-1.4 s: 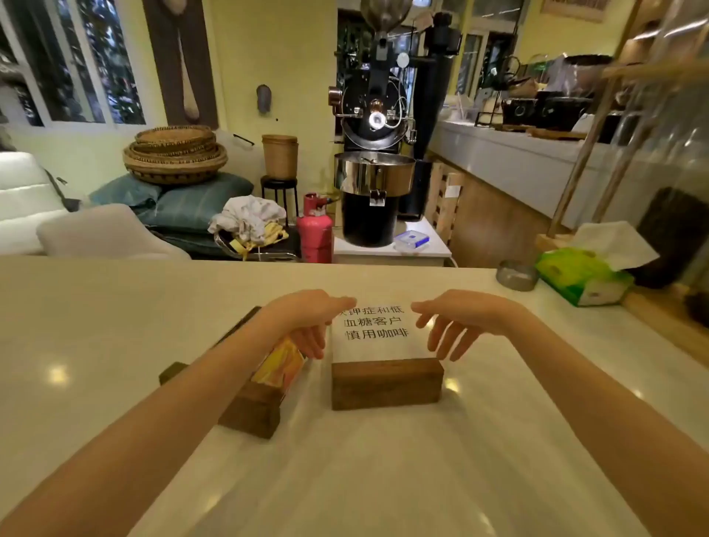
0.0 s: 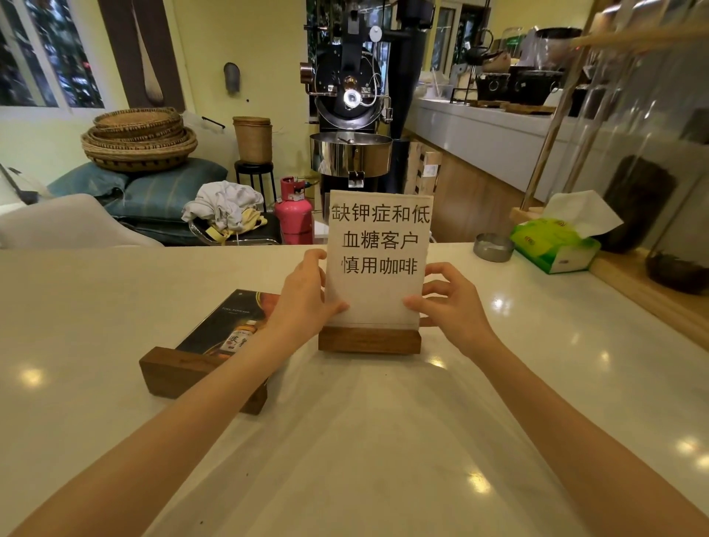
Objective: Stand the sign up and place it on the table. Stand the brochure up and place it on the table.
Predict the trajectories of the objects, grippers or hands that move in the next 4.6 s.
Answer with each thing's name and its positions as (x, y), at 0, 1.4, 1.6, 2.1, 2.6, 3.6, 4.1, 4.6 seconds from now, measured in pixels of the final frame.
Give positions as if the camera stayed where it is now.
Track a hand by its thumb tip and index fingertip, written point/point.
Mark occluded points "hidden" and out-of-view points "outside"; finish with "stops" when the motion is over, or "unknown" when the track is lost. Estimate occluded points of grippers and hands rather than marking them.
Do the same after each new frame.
white text sign with wooden base: (376, 271) (382, 285) stops
whisky brochure with wooden base: (224, 343) (224, 343) (224, 343) (223, 338) (224, 289) (222, 299) (228, 297) (236, 294)
left hand: (350, 301)/(328, 251) (222, 291)/(223, 295) (201, 316)/(199, 316) (204, 334)/(199, 331) (206, 300)/(196, 282) (208, 311)/(192, 286) (218, 314)/(192, 275) (227, 309)/(199, 270)
right hand: (404, 297)/(417, 275) (291, 339)/(290, 346) (270, 343)/(275, 355) (257, 346)/(265, 342) (265, 312)/(281, 284) (269, 332)/(282, 305) (402, 309)/(433, 293) (400, 304)/(415, 284)

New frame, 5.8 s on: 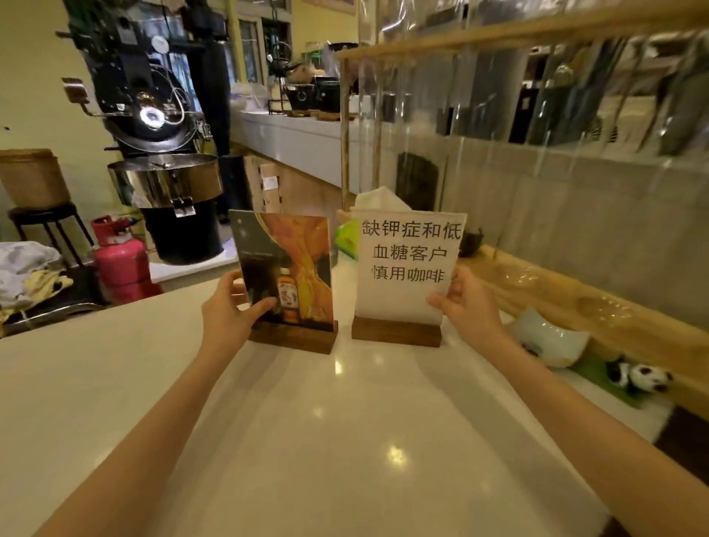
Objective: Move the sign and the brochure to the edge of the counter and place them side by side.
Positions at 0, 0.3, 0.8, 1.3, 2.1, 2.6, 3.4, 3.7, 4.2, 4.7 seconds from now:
white text sign with wooden base: (404, 278) (445, 265) (480, 260) (498, 258) stops
whisky brochure with wooden base: (288, 280) (352, 257) (400, 239) (426, 229) (437, 224) (438, 224) (442, 222) stops
left hand: (275, 297)/(248, 274) (335, 273)/(310, 253) (381, 256)/(362, 234) (405, 247)/(396, 224) (415, 243)/(410, 220) (423, 249)/(406, 220) (461, 312)/(471, 301) (460, 320)/(470, 306) (437, 272)/(436, 267) (432, 283)/(434, 281)
right hand: (430, 296)/(432, 270) (468, 284)/(471, 259) (501, 279)/(507, 262) (513, 282)/(523, 269) (512, 280)/(523, 263) (513, 279)/(520, 260) (533, 231)/(533, 205) (532, 232)/(536, 207) (484, 179)/(481, 165) (448, 189)/(450, 197)

